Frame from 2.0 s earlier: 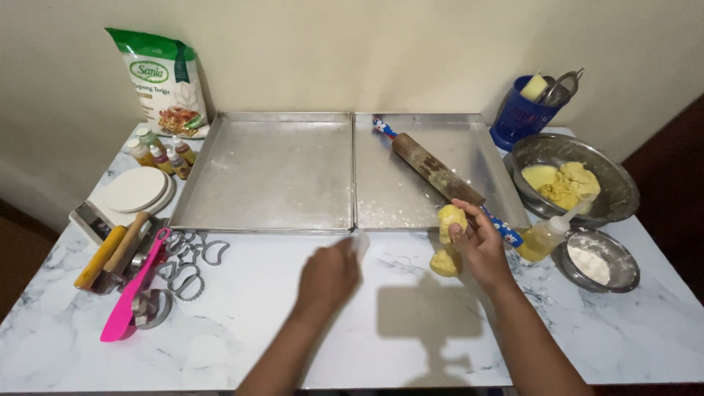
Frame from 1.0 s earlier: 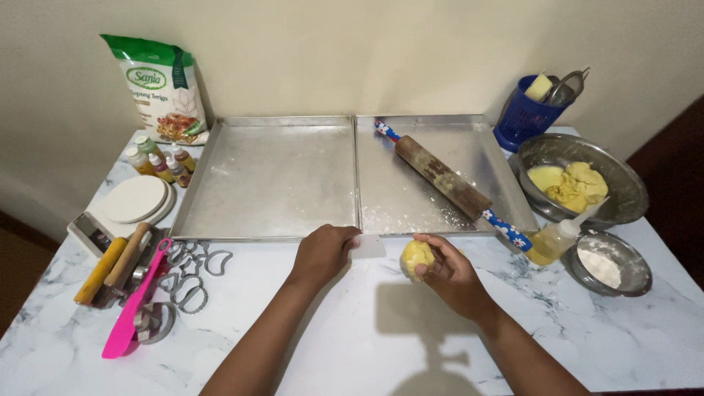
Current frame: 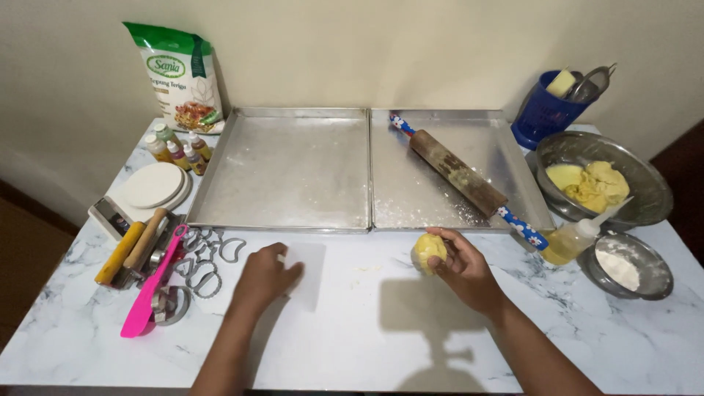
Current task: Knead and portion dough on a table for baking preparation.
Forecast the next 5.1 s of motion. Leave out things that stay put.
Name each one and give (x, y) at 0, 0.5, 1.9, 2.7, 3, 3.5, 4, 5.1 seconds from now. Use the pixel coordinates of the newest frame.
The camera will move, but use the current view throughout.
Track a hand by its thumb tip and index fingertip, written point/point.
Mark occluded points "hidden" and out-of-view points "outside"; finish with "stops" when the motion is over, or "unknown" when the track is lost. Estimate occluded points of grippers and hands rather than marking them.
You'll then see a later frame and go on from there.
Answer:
white plastic dough scraper: (301, 275) (341, 274) (379, 240) (369, 242) (374, 240) (375, 245) (371, 239) (306, 260)
yellow dough ball: (430, 252) (430, 253) (426, 252) (410, 262) stops
left hand: (301, 266)/(289, 257) (341, 264)/(331, 260) (374, 233)/(373, 229) (362, 233)/(359, 225) (364, 228)/(368, 230) (367, 236)/(370, 233) (360, 232)/(361, 227) (297, 242)/(289, 230)
right hand: (432, 258)/(428, 232) (431, 258)/(426, 232) (424, 265)/(422, 237) (416, 289)/(400, 252) (409, 248)/(406, 237) (405, 235)/(402, 237) (385, 267)/(388, 262) (385, 280)/(384, 273)

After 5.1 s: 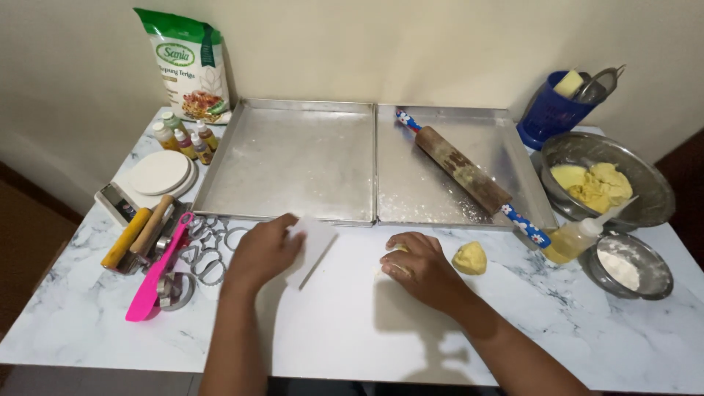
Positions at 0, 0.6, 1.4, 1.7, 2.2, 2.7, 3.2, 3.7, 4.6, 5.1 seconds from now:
white plastic dough scraper: (309, 250) (351, 271) (372, 240) (369, 235) (319, 221) (201, 239) (208, 242) stops
yellow dough ball: (403, 261) (403, 261) (403, 261) (403, 261) (403, 261) (405, 255) (405, 255) (406, 258) (410, 238) (401, 243)
left hand: (300, 233)/(292, 221) (351, 261)/(343, 245) (358, 230)/(359, 222) (355, 227)/(356, 219) (304, 209)/(301, 196) (188, 222)/(184, 213) (185, 222)/(183, 215) (310, 216)/(323, 205) (386, 246)/(379, 241) (407, 259)/(399, 211)
right hand: (387, 272)/(386, 265) (395, 264)/(392, 259) (402, 249)/(399, 244) (410, 237)/(405, 226) (397, 254)/(399, 241) (392, 273)/(403, 235) (392, 272)/(399, 241) (395, 285)/(395, 238) (426, 219)/(399, 222) (412, 235)/(394, 227)

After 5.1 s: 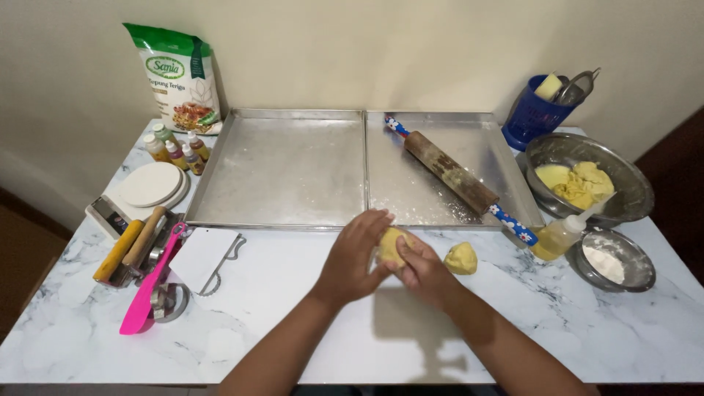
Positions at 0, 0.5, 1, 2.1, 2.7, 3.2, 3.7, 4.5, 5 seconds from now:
yellow dough ball: (393, 247) (355, 251) (363, 264) (424, 254) (422, 245) (437, 254) (433, 237) (441, 257) (435, 233)
left hand: (399, 262)/(390, 216) (337, 219)/(364, 244) (353, 234)/(367, 260) (360, 244)/(366, 203) (359, 241)/(365, 204) (356, 241)/(364, 206) stops
right hand: (404, 240)/(386, 232) (414, 227)/(382, 232) (402, 231)/(362, 248) (440, 215)/(424, 244) (437, 212)/(420, 226) (432, 224)/(431, 247) (450, 210)/(413, 208) (451, 213)/(441, 250) (465, 204)/(436, 202)

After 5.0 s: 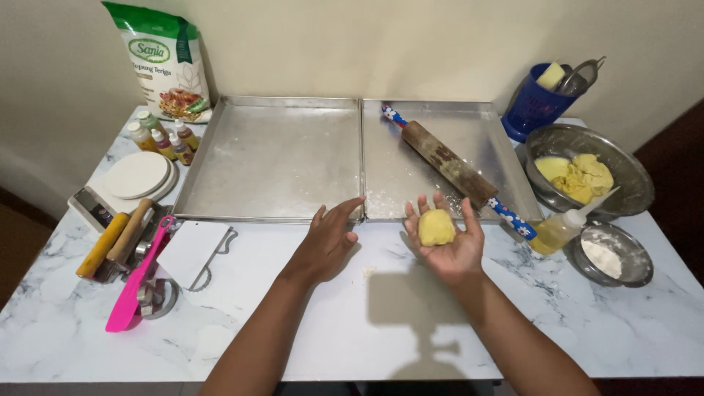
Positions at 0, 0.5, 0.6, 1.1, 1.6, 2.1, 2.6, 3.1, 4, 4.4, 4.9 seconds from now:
yellow dough ball: (436, 228) (446, 246) (442, 245) (420, 231) (442, 244) (432, 205) (425, 237) (446, 252) (433, 228) (444, 238) (400, 233)
left hand: (352, 233)/(362, 199) (356, 234)/(363, 201) (355, 234)/(362, 200) (358, 235)/(361, 202) (357, 235)/(362, 201) (354, 234)/(361, 199) (357, 233)/(361, 199) (356, 234)/(361, 200) (336, 222)/(339, 185) (298, 206)/(299, 170) (288, 193)/(282, 172)
right hand: (468, 199)/(438, 196) (456, 204)/(447, 239) (458, 206)/(442, 242) (434, 213)/(406, 212) (451, 205)/(434, 238) (456, 200)/(418, 197) (432, 220)/(419, 212) (459, 205)/(440, 231) (451, 206)/(419, 208) (458, 203)/(442, 228) (414, 235)/(398, 213)

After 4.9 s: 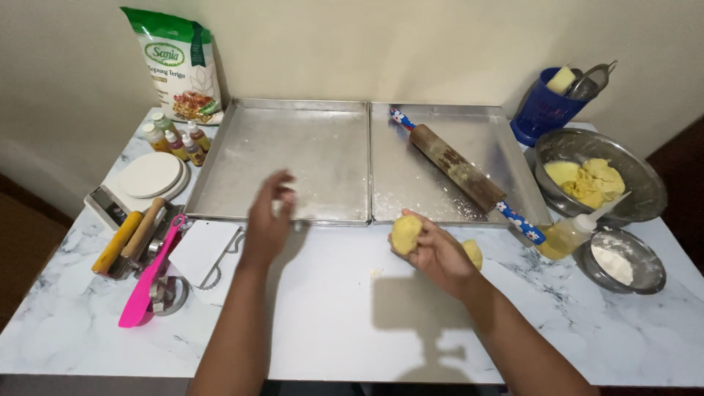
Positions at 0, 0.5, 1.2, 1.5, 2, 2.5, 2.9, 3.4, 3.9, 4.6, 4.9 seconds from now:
yellow dough ball: (406, 233) (352, 236) (285, 238) (282, 238) (283, 237) (277, 244) stops
yellow dough ball: (470, 254) (466, 255) (461, 255) (466, 240) (448, 237) (427, 244) (450, 248) (401, 241) (373, 224) (378, 228) (383, 231)
left hand: (295, 193)/(289, 171) (365, 254)/(356, 232) (289, 255)/(282, 229) (282, 247)/(276, 232) (313, 249)/(274, 223) (332, 207)/(313, 196) (352, 217)/(337, 204) (388, 259)/(384, 220) (382, 238)/(367, 203) (386, 243)/(376, 204) (391, 251)/(379, 209)
right hand: (420, 235)/(404, 213) (415, 240)/(409, 232) (453, 268)/(455, 244) (454, 259)/(457, 239) (465, 199)/(445, 218) (428, 212)/(414, 224) (456, 203)/(452, 239) (437, 216)/(410, 209) (475, 214)/(433, 195) (478, 226)/(429, 200) (469, 218)/(419, 204)

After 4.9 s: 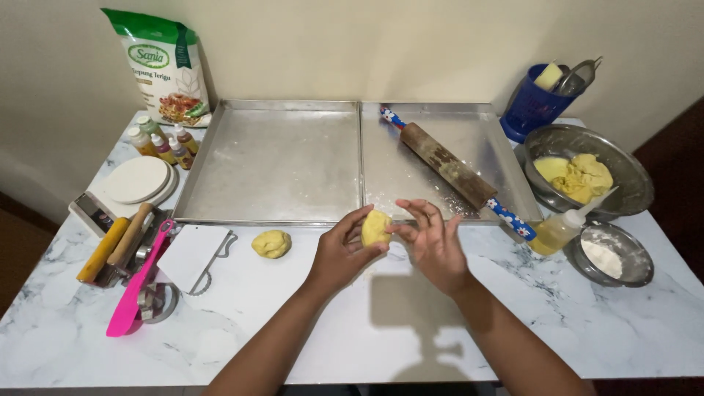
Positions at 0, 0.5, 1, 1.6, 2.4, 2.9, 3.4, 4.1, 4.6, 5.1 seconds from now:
yellow dough ball: (376, 229) (375, 226) (387, 237) (385, 237) (377, 234) (354, 219) (383, 241) (381, 243) (387, 244) (396, 250)
left hand: (384, 248)/(373, 207) (382, 246)/(371, 203) (401, 262)/(386, 218) (398, 261)/(385, 219) (389, 255)/(376, 215) (358, 225)/(347, 198) (390, 264)/(380, 218) (387, 265)/(380, 217) (391, 268)/(387, 224) (388, 265)/(404, 233)
right hand: (462, 214)/(412, 201) (491, 200)/(443, 194) (409, 237)/(422, 202) (412, 238)/(424, 214) (400, 242)/(409, 226) (471, 205)/(453, 199) (414, 258)/(411, 211) (405, 260)/(408, 217) (403, 264)/(399, 220) (384, 260)/(377, 235)

